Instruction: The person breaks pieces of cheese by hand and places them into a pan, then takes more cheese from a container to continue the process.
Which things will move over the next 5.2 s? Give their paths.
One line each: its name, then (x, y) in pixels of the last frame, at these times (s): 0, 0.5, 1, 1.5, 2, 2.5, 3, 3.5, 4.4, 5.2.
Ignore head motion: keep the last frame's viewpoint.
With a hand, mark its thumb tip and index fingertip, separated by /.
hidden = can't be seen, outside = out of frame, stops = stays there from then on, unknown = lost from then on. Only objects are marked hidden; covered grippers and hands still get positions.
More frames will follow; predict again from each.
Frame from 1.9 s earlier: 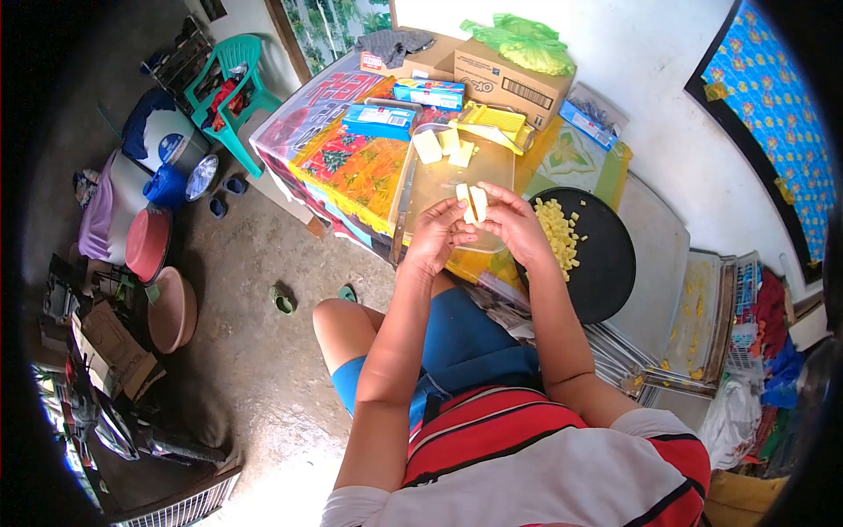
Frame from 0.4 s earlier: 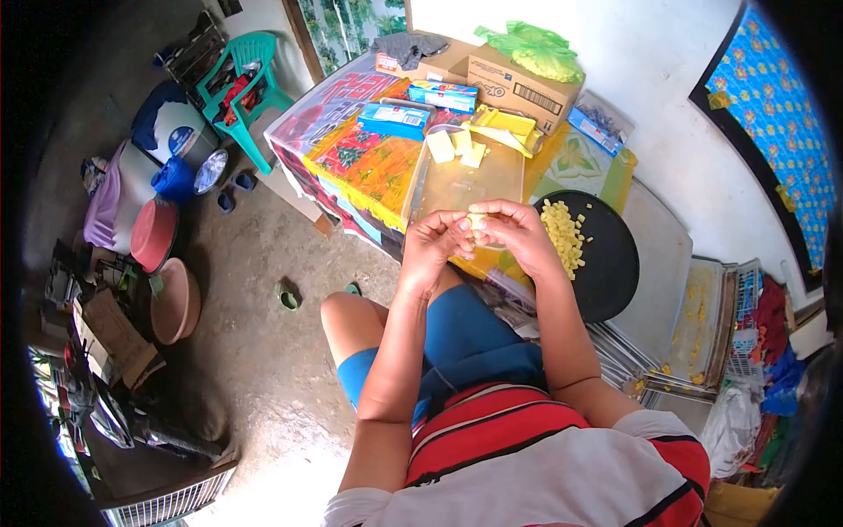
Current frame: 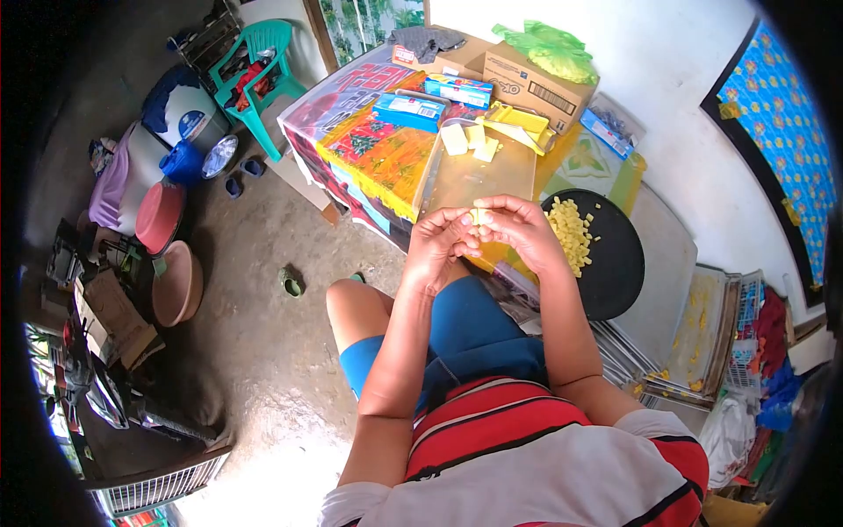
small yellow cheese piece: (479, 217) (484, 219) (481, 226) (493, 219) (494, 224) (504, 221) stops
left hand: (464, 216)/(471, 215) (465, 221)/(475, 217) (469, 223)/(477, 213) (487, 223)/(492, 216) (489, 228)/(490, 218) (498, 225)/(500, 218) (494, 235)/(488, 212) (496, 234)/(490, 212) (486, 222)/(496, 219) (492, 223)/(502, 225)
right hand: (487, 218)/(479, 205) (487, 222)/(481, 209) (541, 202)/(537, 192) (587, 215)/(584, 213) (602, 205)/(607, 207) (560, 200)/(557, 198) (517, 224)/(511, 222) (509, 226)/(506, 228) (507, 233)/(507, 215) (509, 234)/(507, 215)

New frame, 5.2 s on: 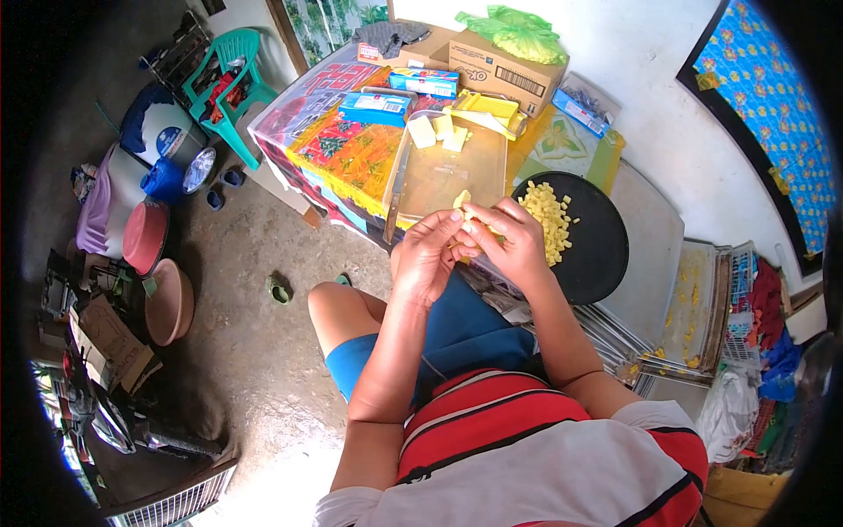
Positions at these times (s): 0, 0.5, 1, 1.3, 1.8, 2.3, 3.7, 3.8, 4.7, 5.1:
small yellow cheese piece: (466, 216) (466, 222) (462, 217) (461, 218) (457, 216) (461, 222) (462, 237) (462, 239) (456, 226) (453, 232)
left hand: (454, 215)/(466, 216) (456, 216)/(466, 220) (450, 216)/(466, 220) (450, 218)/(463, 220) (442, 215)/(459, 219) (452, 221)/(460, 221) (449, 234)/(464, 236) (447, 233)/(460, 235) (447, 230)/(457, 232) (440, 232)/(454, 234)
right hand: (473, 225)/(469, 206) (471, 230)/(468, 208) (472, 226)/(469, 204) (470, 227)/(467, 206) (464, 229)/(460, 207) (466, 230)/(461, 208) (472, 243)/(467, 228) (470, 241)/(467, 230) (469, 236)/(464, 221) (461, 243)/(457, 217)

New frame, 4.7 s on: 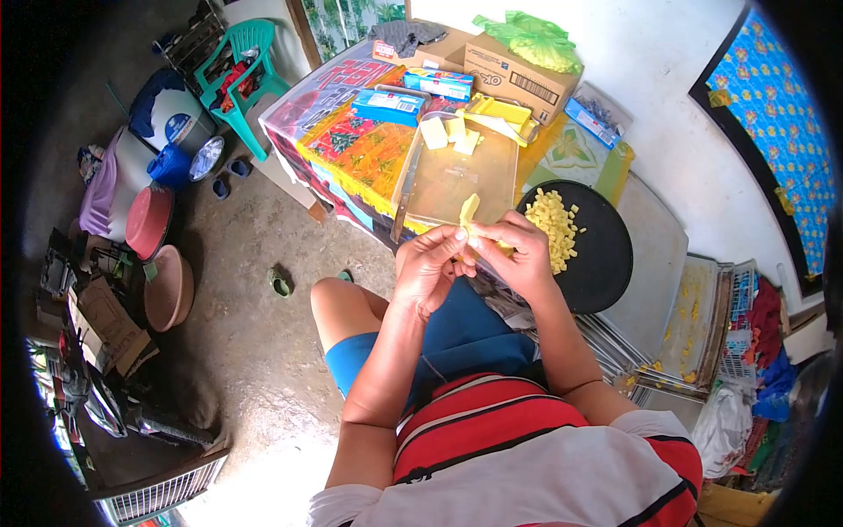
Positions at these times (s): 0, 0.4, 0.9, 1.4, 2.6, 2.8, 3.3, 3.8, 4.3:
left hand: (457, 233)/(467, 236) (450, 235)/(464, 237) (449, 232)/(463, 237) (455, 230)/(464, 238) (467, 213)/(476, 224) (463, 209)/(471, 225) (442, 187)/(453, 201) (424, 181)/(434, 194) (408, 187)/(419, 198)
right hand: (479, 241)/(476, 225) (471, 247)/(469, 221) (468, 245)/(467, 223) (468, 242)/(468, 223) (481, 225)/(482, 205) (474, 223)/(472, 203) (456, 193)/(454, 176) (437, 189)/(436, 173) (416, 197)/(417, 176)

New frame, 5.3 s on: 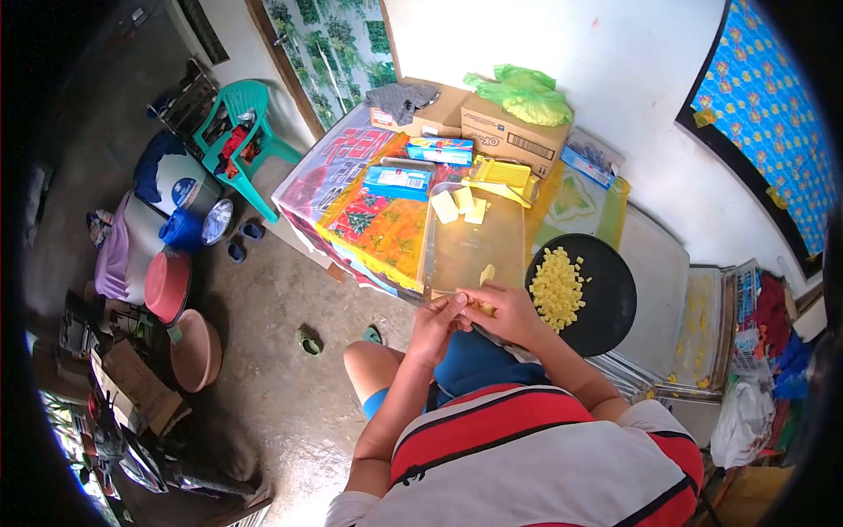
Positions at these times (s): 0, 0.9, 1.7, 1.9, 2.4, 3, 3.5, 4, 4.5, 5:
small yellow cheese piece: hidden hidden (494, 271) (494, 270) (481, 272) (488, 275) (482, 273) (484, 273) (481, 275) (466, 283)
left hand: (458, 294)/(469, 305) (490, 287)/(500, 289) (488, 278)/(493, 274) (483, 277)/(481, 265) (467, 275)/(476, 270) (477, 274)/(478, 268) (470, 273)/(480, 274) (461, 272)/(469, 269) (474, 278)/(479, 275) (456, 269)/(470, 268)
right hand: (469, 310)/(465, 293) (564, 257)/(570, 244) (530, 258)/(520, 250) (504, 271)/(497, 257) (492, 275)/(483, 264) (494, 279)/(488, 264) (493, 278)/(486, 266) (493, 276)/(485, 263) (491, 280)/(483, 268) (496, 274)/(485, 264)

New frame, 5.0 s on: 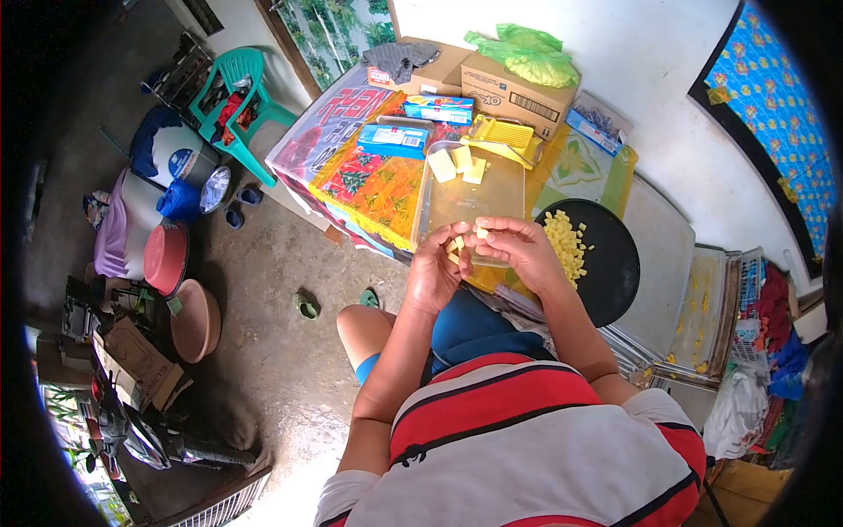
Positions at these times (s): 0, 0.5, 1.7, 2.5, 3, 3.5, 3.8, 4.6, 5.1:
small yellow cheese piece: (458, 244) (459, 256) hidden (452, 223) (450, 227) (456, 222) (476, 225) hidden hidden
left hand: (448, 228)/(463, 228) (460, 226)/(470, 220) (582, 200)/(578, 214) (447, 232)/(446, 217) (441, 231)/(446, 217) (446, 226)/(458, 216) (470, 230)/(484, 227) (523, 241)/(520, 233) (468, 233)/(466, 229)
right hand: (491, 235)/(480, 224) (503, 231)/(496, 219) (583, 223)/(584, 216) (462, 231)/(457, 214) (462, 227)/(456, 216) (466, 228)/(460, 215) (485, 231)/(479, 220) (550, 217)/(545, 209) (582, 214)/(581, 207)

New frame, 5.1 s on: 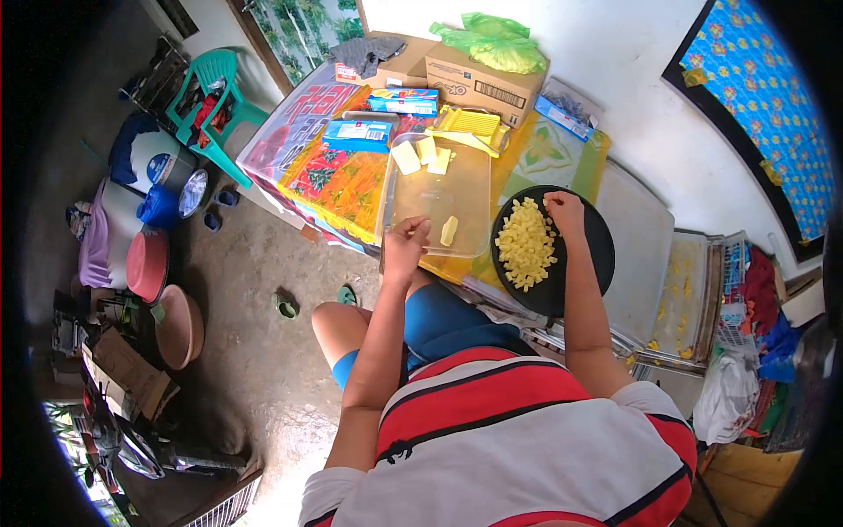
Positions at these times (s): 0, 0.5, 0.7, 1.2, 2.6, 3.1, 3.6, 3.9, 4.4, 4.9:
pale yellow cheese strip: (449, 231) (449, 231) (449, 231) (449, 231) (427, 211) (424, 218) (429, 221) (426, 224) stops
left hand: (428, 223)/(427, 220) (422, 226)/(424, 224) (428, 228)/(429, 225) (430, 232)/(431, 229) (421, 226)/(421, 218) (416, 222)/(424, 221) (418, 223)/(428, 225) (415, 218)/(423, 222) (416, 222)/(424, 226) (413, 213)/(421, 213)
right hand: (551, 200)/(549, 193) (541, 204)/(538, 199) (541, 204)/(542, 203) (502, 206)/(500, 198) (436, 222)/(432, 204) (428, 221)/(423, 206) (433, 220)/(425, 212) stops

